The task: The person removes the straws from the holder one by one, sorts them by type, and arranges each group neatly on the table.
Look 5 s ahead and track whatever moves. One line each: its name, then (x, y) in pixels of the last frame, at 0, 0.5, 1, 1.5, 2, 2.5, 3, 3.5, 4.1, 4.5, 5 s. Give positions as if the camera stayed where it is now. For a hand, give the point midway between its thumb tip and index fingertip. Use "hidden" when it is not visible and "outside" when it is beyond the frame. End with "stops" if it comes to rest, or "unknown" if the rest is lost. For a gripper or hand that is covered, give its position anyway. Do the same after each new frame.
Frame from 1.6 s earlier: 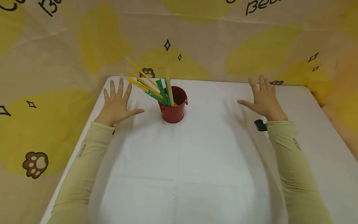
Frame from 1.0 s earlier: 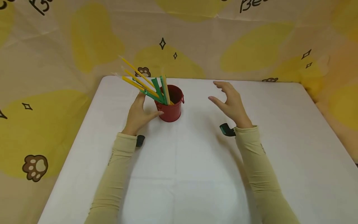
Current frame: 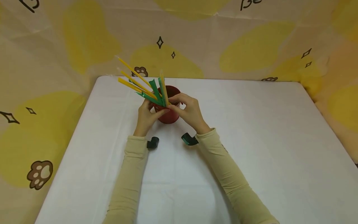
yellow wrapped straw: (164, 90) (167, 90) (181, 88) (210, 75) (224, 71) (214, 80) (202, 95) (194, 110) (193, 114) stops
right hand: (166, 104) (166, 104) (174, 98) (192, 87) (208, 81) (208, 84) (199, 95) (192, 111) (190, 114) stops

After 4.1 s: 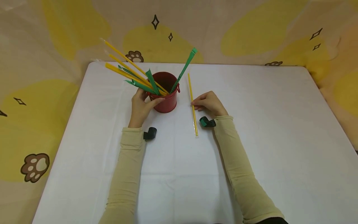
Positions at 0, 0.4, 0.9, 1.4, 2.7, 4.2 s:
right hand: (190, 104) (190, 104) (191, 104) (190, 105) (189, 96) (146, 78)

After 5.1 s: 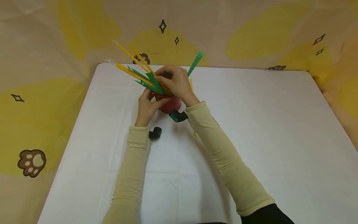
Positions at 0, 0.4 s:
yellow wrapped straw: (149, 68) (154, 57)
right hand: (153, 75) (158, 68)

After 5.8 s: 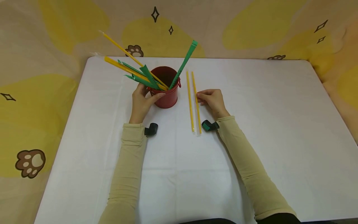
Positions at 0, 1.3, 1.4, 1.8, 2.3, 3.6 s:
right hand: (195, 94) (193, 90) (191, 89) (181, 83) (164, 76) (143, 70)

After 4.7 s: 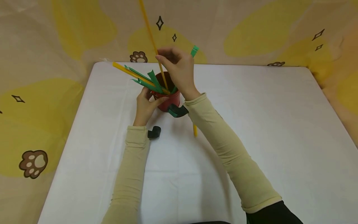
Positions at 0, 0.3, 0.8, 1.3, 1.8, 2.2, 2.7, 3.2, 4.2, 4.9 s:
yellow wrapped straw: (155, 48) (164, 42) (183, 42) (202, 45) (212, 53) (213, 63) (207, 79) (203, 94) (200, 103) (200, 104)
right hand: (155, 53) (163, 49) (180, 45) (198, 47) (207, 63) (208, 74) (204, 85) (202, 92) (198, 100) (198, 101)

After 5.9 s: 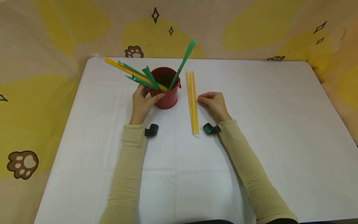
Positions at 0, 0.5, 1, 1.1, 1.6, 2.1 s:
right hand: (196, 98) (196, 98) (196, 94) (195, 91) (175, 78) (148, 64)

